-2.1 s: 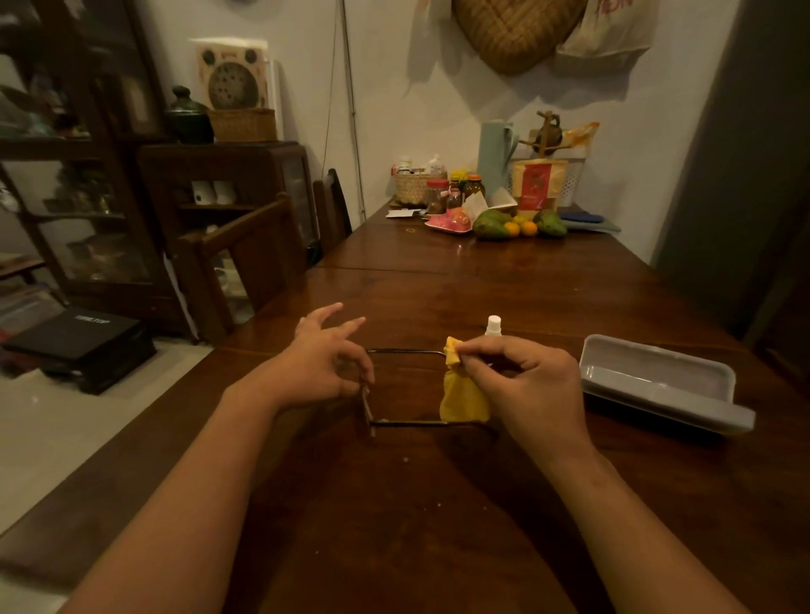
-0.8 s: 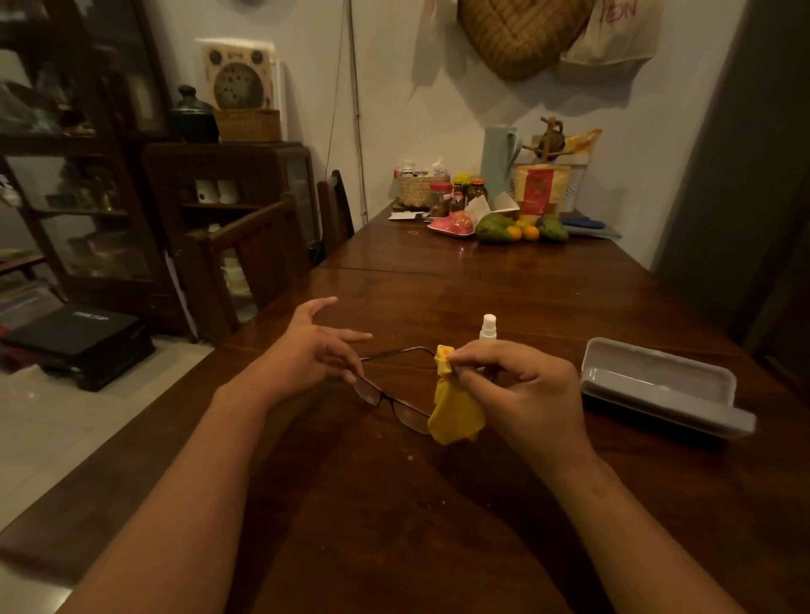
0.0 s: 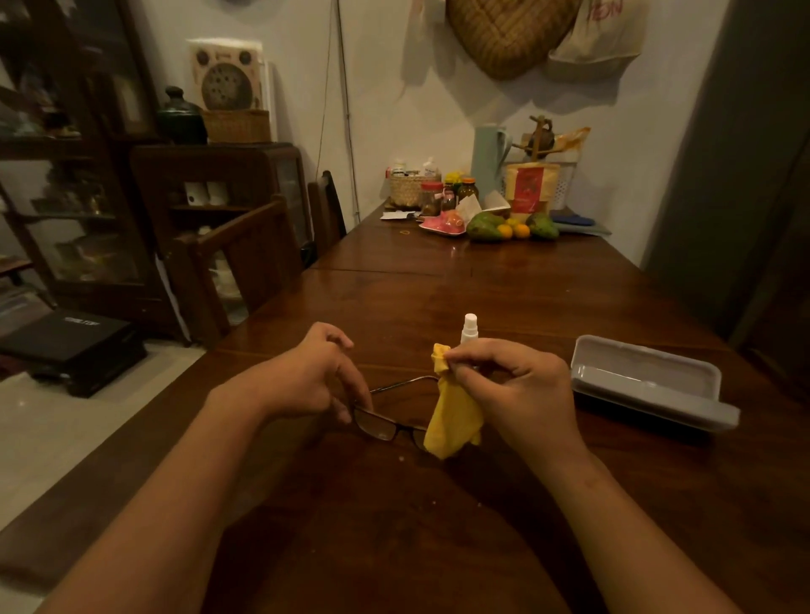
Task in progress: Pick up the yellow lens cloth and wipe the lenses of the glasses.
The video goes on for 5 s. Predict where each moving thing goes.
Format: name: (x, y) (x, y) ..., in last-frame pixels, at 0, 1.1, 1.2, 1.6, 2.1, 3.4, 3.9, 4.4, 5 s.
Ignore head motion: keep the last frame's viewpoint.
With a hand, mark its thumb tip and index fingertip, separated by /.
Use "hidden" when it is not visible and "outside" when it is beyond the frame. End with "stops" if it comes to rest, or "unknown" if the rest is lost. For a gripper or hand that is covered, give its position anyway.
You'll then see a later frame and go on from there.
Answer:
black-framed glasses: (399, 424) (388, 431) (370, 427) (379, 370) (414, 358) (391, 385) (389, 393) (393, 384) (402, 379)
yellow lens cloth: (452, 411) (453, 394) (452, 390) (438, 395) (399, 442) (413, 444) (416, 441) (409, 452) (405, 455)
left hand: (355, 421)/(376, 404) (323, 423)/(340, 417) (303, 414)/(324, 405) (316, 385)/(336, 366) (347, 379)/(370, 358) (355, 387)/(376, 373) (355, 393)/(384, 383) stops
right hand: (454, 367)/(451, 345) (479, 351)/(472, 330) (484, 346)/(477, 323) (440, 369)/(437, 340) (390, 406)/(380, 384) (400, 406)/(388, 384) (405, 399)/(394, 379) (397, 416)/(382, 397) (399, 424)/(384, 405)

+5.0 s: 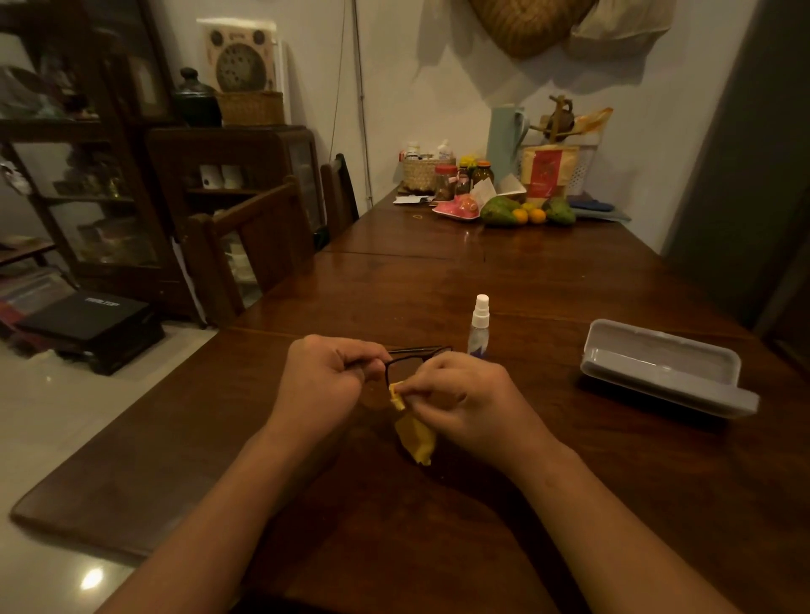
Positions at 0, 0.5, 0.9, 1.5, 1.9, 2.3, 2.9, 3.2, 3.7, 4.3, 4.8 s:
black-framed glasses: (413, 357) (415, 348) (416, 343) (412, 356) (400, 383) (388, 375) (386, 370) (381, 364) (382, 365) (392, 362) (407, 358)
yellow lens cloth: (414, 430) (420, 419) (420, 421) (435, 408) (433, 409) (460, 397) (370, 408) (371, 394) (406, 414) (407, 419) (441, 402)
left hand: (369, 366)/(390, 358) (363, 353)/(383, 346) (362, 351)/(380, 341) (370, 362)/(397, 352) (359, 377)/(391, 368) (316, 384)/(356, 388) (366, 371)/(377, 365) (335, 393)/(364, 385) (361, 391)/(383, 377) (353, 388)/(384, 379) (401, 375)/(411, 359)
right hand: (409, 400)/(394, 381) (418, 381)/(405, 363) (415, 384)/(401, 361) (433, 368)/(423, 345) (433, 371)/(421, 349) (460, 358)/(454, 337) (382, 409)/(363, 396) (380, 399)/(367, 389) (389, 381)/(378, 371) (391, 386)/(377, 380) (438, 360)/(429, 345)

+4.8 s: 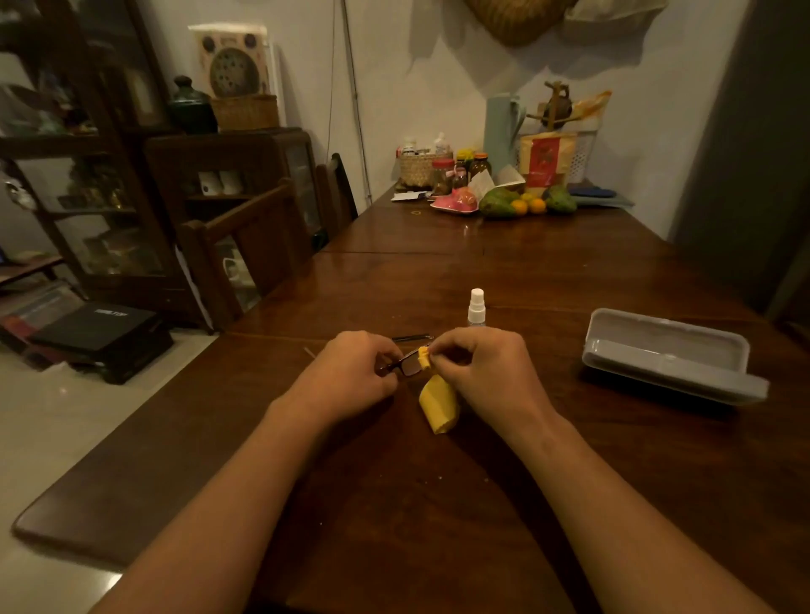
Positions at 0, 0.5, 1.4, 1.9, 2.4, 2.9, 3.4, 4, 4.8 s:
black-framed glasses: (404, 357) (404, 337) (400, 344) (398, 347) (397, 337) (392, 352) (393, 351) (400, 357) (403, 355)
yellow lens cloth: (438, 400) (440, 390) (423, 342) (415, 344) (439, 399) (439, 394) (442, 396) (454, 398) (452, 395)
left hand: (398, 375)/(407, 358) (391, 347)/(415, 331) (393, 351)/(424, 350) (391, 353)/(424, 348) (392, 351)/(420, 316) (393, 352)/(412, 321) (389, 348)/(410, 323) (394, 355)/(417, 334) (395, 353)/(417, 333)
right hand: (433, 357)/(424, 343) (425, 342)/(418, 324) (429, 341)/(420, 325) (423, 345)/(415, 324) (419, 354)/(409, 331) (428, 345)/(419, 322) (432, 350)/(426, 332) (434, 347)/(426, 328) (441, 343)/(431, 323)

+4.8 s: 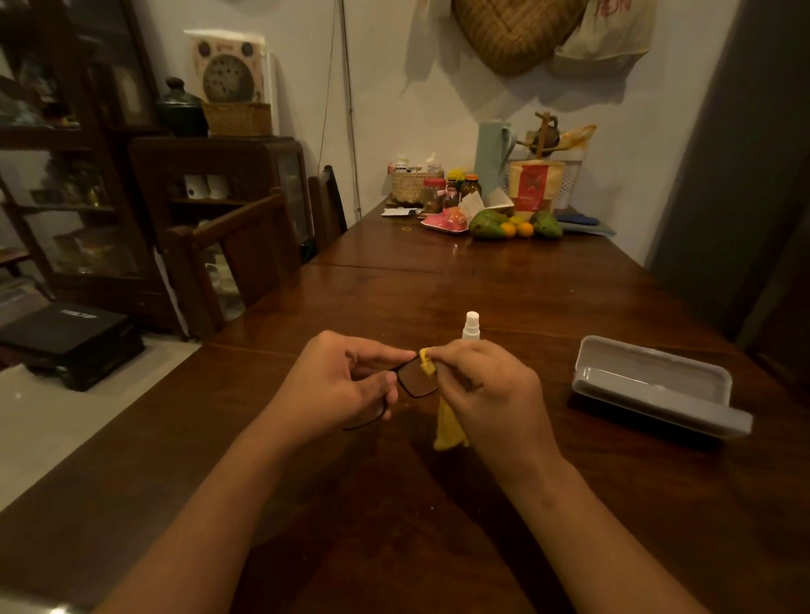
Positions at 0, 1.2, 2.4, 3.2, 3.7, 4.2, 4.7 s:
yellow lens cloth: (447, 422) (436, 423) (437, 426) (431, 424) (443, 412) (448, 427) (449, 433)
left hand: (389, 375)/(412, 356) (378, 368)/(398, 354) (376, 362)/(400, 348) (377, 361)/(398, 347) (379, 365)/(402, 349) (383, 372)/(404, 360) (384, 377)/(409, 364)
right hand: (437, 366)/(428, 346) (422, 387)/(411, 365) (423, 387)/(410, 367) (417, 395)/(404, 376) (440, 370)/(430, 352) (439, 370)/(430, 350) (431, 373)/(417, 355)

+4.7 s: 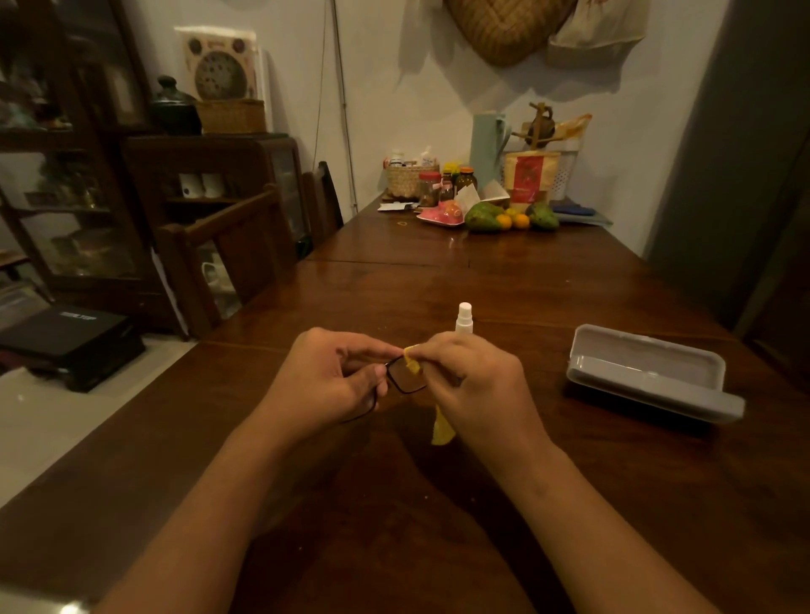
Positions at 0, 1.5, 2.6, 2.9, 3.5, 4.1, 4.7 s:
black-framed glasses: (389, 375) (379, 378) (331, 357) (339, 354) (341, 405) (339, 409) (346, 414)
yellow lens cloth: (442, 423) (448, 406) (444, 410) (412, 423) (339, 421) (388, 463) (394, 469)
left hand: (377, 369)/(401, 355) (363, 376)/(393, 364) (354, 321)/(346, 292) (299, 338)/(311, 314) (324, 383)/(337, 370) (326, 380)/(336, 369) (337, 380)/(350, 373)
right hand: (423, 363)/(409, 345) (458, 361)/(436, 350) (436, 369)/(420, 356) (399, 382)/(388, 365) (352, 423)/(335, 403) (366, 423)/(346, 416) (386, 428)/(355, 419)

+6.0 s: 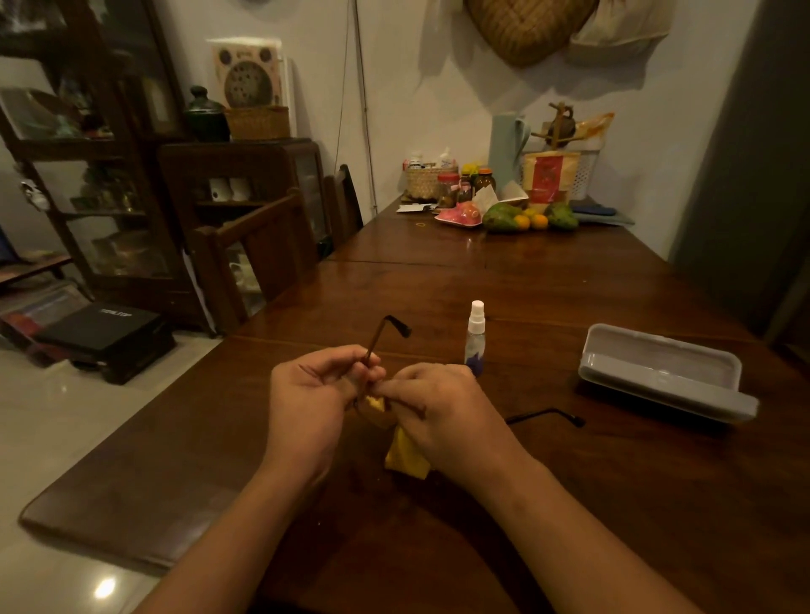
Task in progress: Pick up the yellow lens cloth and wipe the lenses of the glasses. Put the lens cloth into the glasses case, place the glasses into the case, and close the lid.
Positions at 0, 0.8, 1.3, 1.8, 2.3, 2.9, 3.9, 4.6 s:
black-framed glasses: (371, 403) (367, 404) (371, 406) (358, 376) (369, 384) (374, 395) (494, 400) (507, 407)
yellow lens cloth: (405, 449) (405, 451) (403, 453) (416, 439) (414, 451) (423, 442) (721, 330) (618, 355)
left hand: (363, 367)/(377, 352) (364, 368)/(372, 347) (360, 368)/(373, 347) (299, 350)/(301, 318) (310, 354)/(317, 329) (334, 352)/(342, 332) (445, 358)/(464, 345) (454, 369)/(470, 355)
right hand: (388, 401)/(366, 388) (390, 401)/(370, 394) (396, 411)/(369, 393) (406, 390)/(383, 371) (401, 398)/(375, 380) (427, 379)/(401, 366) (682, 289)/(678, 281) (620, 339)/(621, 343)

